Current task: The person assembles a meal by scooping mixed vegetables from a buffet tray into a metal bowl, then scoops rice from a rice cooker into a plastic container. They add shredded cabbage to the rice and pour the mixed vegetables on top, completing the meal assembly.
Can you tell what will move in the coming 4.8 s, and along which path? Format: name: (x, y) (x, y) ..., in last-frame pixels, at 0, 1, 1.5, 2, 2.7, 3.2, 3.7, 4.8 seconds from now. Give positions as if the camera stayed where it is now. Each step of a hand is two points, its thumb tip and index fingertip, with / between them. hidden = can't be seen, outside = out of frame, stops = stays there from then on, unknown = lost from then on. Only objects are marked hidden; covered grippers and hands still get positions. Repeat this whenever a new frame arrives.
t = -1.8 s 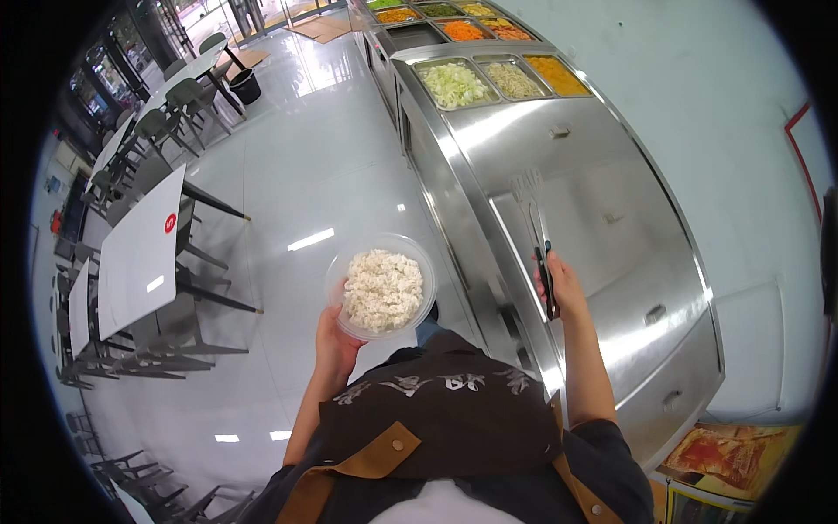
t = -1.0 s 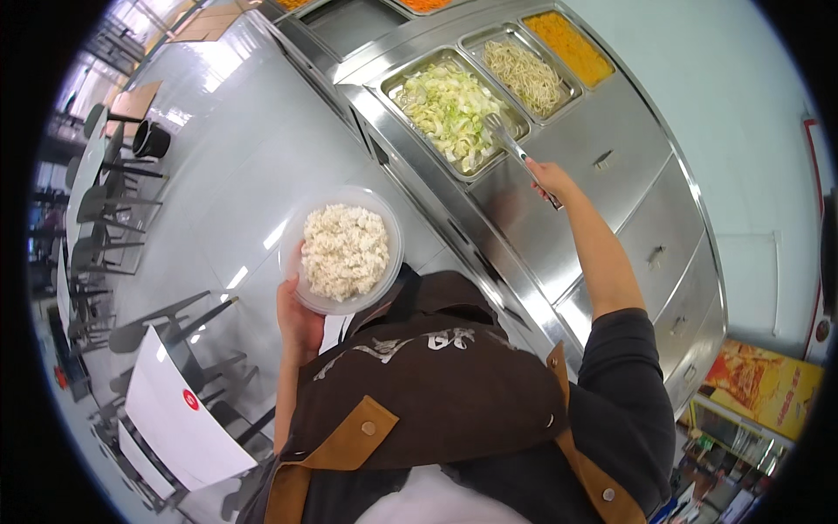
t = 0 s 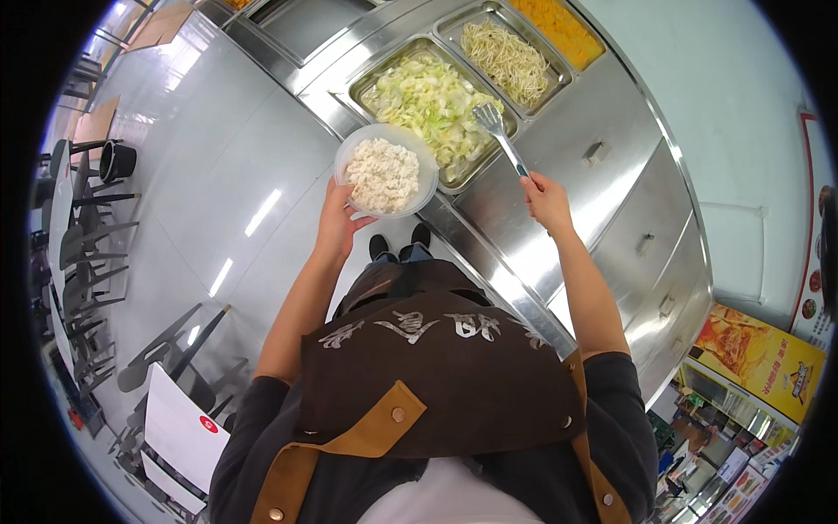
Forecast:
portion of chopped cabbage: hidden (446, 117) (442, 125) (427, 133) (417, 145) (428, 128) (469, 143) (576, 442)
left hand: (348, 184)/(350, 165) (394, 159)/(390, 135) (394, 160)/(390, 135) (384, 169)/(379, 145) (367, 182)/(362, 159) (385, 162)/(379, 140) (418, 168)/(415, 141) (571, 409)/(572, 402)
right hand: (522, 177)/(519, 178) (521, 182)/(535, 164) (544, 184)/(556, 166) (558, 171)/(566, 149) (532, 168)/(539, 163) (534, 181)/(538, 160) (556, 209)/(563, 190) (539, 476)/(542, 473)

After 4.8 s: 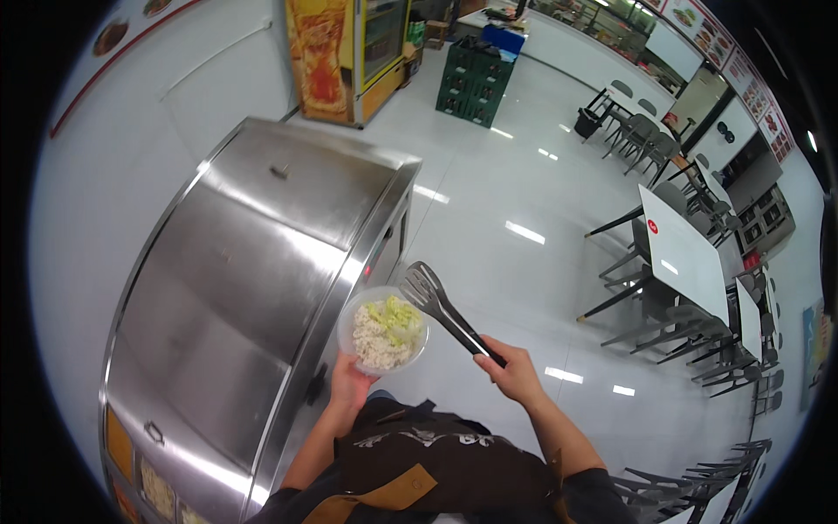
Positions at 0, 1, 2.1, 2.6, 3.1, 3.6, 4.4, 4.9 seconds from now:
round metal bowl: hidden (500, 25) (500, 25) (500, 25) (500, 25) (501, 25) (489, 4) (484, 2)
portion of chopped cabbage: (398, 318) (456, 97) (439, 22) (461, 13) (481, 20) (481, 20) (481, 20) hidden
stir-fried green and red vegetable strips: hidden hidden (499, 27) (499, 27) (499, 27) (499, 27) (487, 6) (483, 5)
left hand: (355, 355)/(361, 334) (427, 115)/(432, 120) (422, 29)/(422, 32) (450, 16)/(449, 19) (469, 24)/(468, 28) (500, 32)/(498, 35) (489, 12)/(488, 14) (483, 10)/(483, 12)
right hand: (475, 358)/(478, 338) (496, 96)/(489, 100) (453, 25)/(451, 28) (466, 21)/(466, 24) (491, 27)/(493, 32) (503, 27)/(505, 28) (488, 10)/(493, 12) (483, 11)/(488, 13)

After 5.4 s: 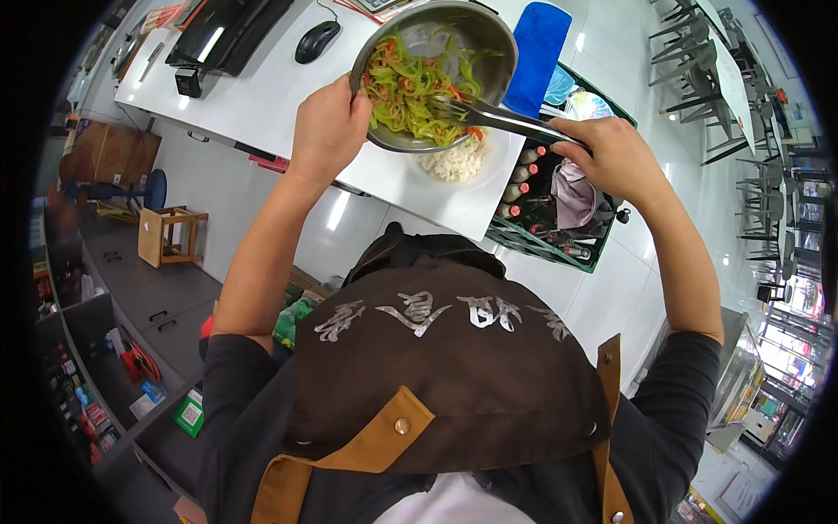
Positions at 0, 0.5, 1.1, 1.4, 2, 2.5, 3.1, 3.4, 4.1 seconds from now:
round metal bowl: (435, 76) (431, 74) (424, 57) (424, 54) (443, 60) (445, 70) (439, 55) (432, 50) (448, 49)
stir-fried green and red vegetable strips: (414, 97) (420, 100) (428, 89) (429, 88) (434, 107) (438, 121) (451, 137) (449, 145) (455, 145)
left hand: (361, 95)/(361, 96) (360, 90)/(361, 85) (346, 68)/(345, 76) (347, 67)/(347, 77) (369, 74)/(371, 70) (374, 80)/(375, 65) (366, 59)/(366, 56) (357, 62)/(358, 52) (370, 61)/(367, 73)
right hand: (558, 146)/(557, 125) (580, 164)/(576, 143) (569, 170)/(566, 145) (578, 165)/(578, 140) (554, 119)/(551, 88) (567, 141)/(561, 117) (564, 170)/(557, 145) (577, 167)/(571, 144) (574, 83)/(571, 53)

